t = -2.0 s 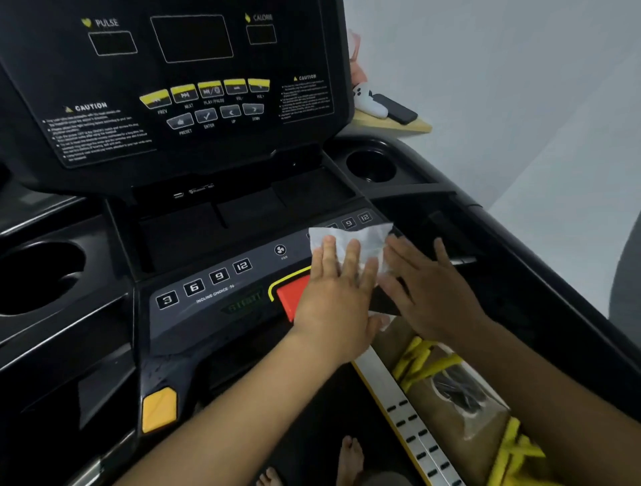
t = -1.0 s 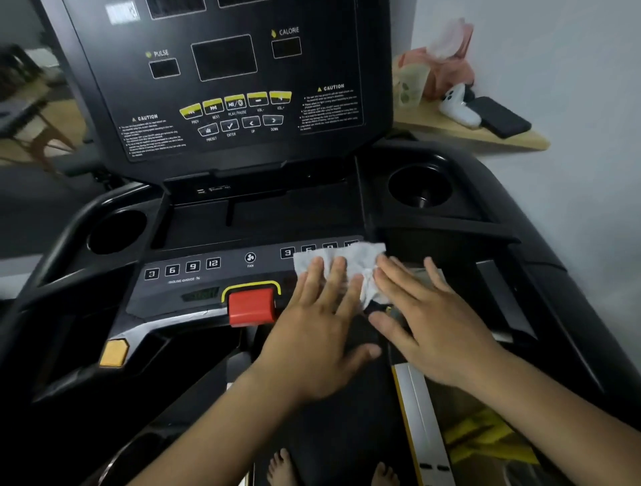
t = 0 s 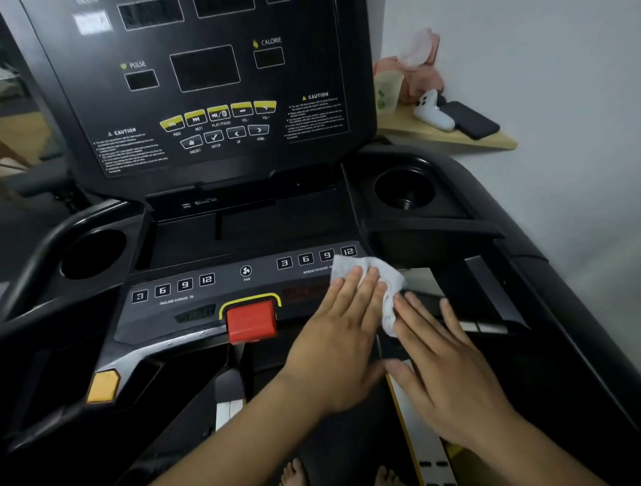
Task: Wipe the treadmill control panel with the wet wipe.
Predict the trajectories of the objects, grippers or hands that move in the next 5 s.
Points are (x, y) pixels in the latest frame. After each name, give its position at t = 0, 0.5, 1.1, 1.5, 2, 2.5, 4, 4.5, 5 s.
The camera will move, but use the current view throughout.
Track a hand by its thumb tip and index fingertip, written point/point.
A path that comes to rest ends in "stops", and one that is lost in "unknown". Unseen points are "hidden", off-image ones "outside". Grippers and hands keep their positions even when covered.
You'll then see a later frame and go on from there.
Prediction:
white wet wipe: (371, 284) (382, 282) (354, 277) (343, 258) (318, 270) (279, 280) (168, 293) (132, 303) (109, 315)
left hand: (391, 353)/(376, 281) (399, 340)/(394, 269) (361, 345)/(352, 277) (352, 314)/(343, 248) (321, 333)/(304, 270) (288, 353)/(271, 290) (194, 367)/(161, 306) (176, 371)/(126, 308) (119, 351)/(122, 332)
right hand: (385, 355)/(390, 307) (393, 328)/(406, 278) (363, 349)/(370, 297) (346, 325)/(356, 277) (344, 332)/(327, 282) (302, 343)/(286, 290) (179, 344)/(163, 292) (154, 346)/(126, 297) (123, 342)/(100, 311)

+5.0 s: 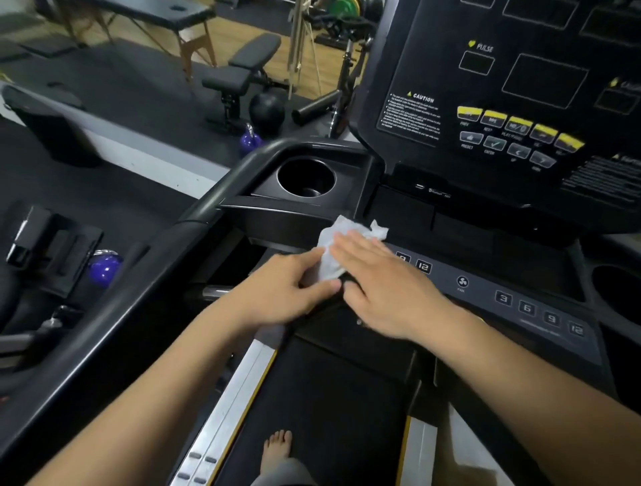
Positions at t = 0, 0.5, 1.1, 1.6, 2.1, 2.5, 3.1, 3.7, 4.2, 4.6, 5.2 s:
white wet wipe: (342, 246) (343, 259) (345, 283) (384, 259) (363, 273) (372, 287) (366, 273) (346, 276) (370, 269) (398, 281) (380, 265)
left hand: (340, 281)/(334, 264) (321, 296)/(331, 272) (314, 254)/(312, 263) (374, 296)/(370, 265) (354, 245)/(349, 235) (309, 250)/(337, 264) (320, 264)/(334, 233) (279, 245)/(295, 228) (294, 251)/(304, 237) (351, 299)/(344, 256) (297, 239)/(309, 225)
right hand: (345, 276)/(331, 237) (355, 321)/(338, 270) (361, 302)/(349, 284) (422, 236)/(431, 200) (397, 257)/(389, 251) (434, 254)/(423, 256) (399, 256)/(399, 224) (318, 286)/(314, 248) (345, 275)/(342, 231) (370, 291)/(384, 240) (347, 256)/(368, 215)

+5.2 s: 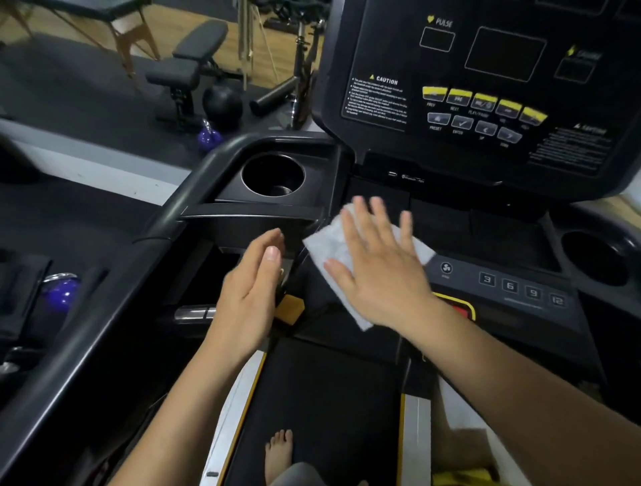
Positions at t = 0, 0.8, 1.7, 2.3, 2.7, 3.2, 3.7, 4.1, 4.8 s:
white wet wipe: (363, 263) (384, 268) (556, 319) (364, 258) (324, 260) (334, 257) (365, 255) (316, 251) (348, 255)
left hand: (272, 248)/(283, 230) (318, 247)/(326, 233) (444, 279)/(438, 260) (307, 246)/(310, 233) (268, 240)/(275, 227) (321, 274)/(317, 235) (341, 257)/(340, 223) (276, 256)/(279, 237) (374, 282)/(374, 261)
right hand: (328, 257)/(344, 210) (358, 276)/(368, 228) (549, 314)/(578, 294) (331, 277)/(346, 227) (276, 265)/(298, 273) (316, 292)/(302, 241) (352, 288)/(359, 236) (294, 281)/(295, 266) (369, 320)/(367, 269)

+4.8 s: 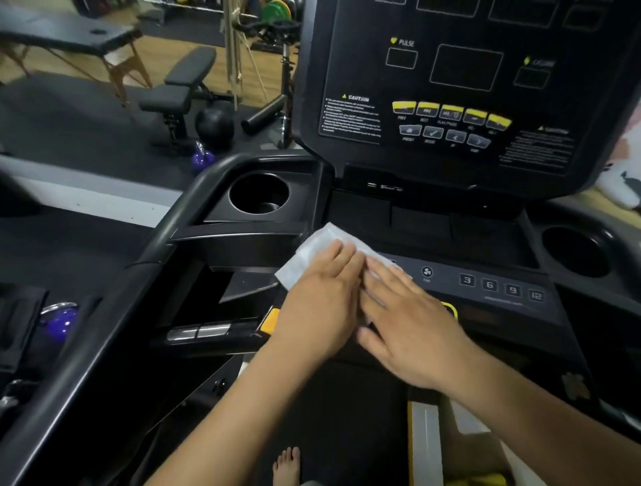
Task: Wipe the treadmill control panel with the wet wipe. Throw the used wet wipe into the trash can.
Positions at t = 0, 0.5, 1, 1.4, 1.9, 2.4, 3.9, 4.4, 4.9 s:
white wet wipe: (330, 266) (516, 276) (509, 328) (352, 269) (269, 323) (475, 378) hidden hidden hidden
left hand: (356, 290)/(357, 270) (575, 317)/(565, 277) (516, 389)/(528, 348) (360, 320)/(356, 273) (248, 331)/(268, 315) (450, 330)/(468, 358) unknown
right hand: (354, 327)/(351, 278) (531, 334)/(550, 287) (529, 402)/(540, 360) (357, 312)/(368, 272) (290, 368)/(274, 321) (525, 401)/(494, 357) unknown

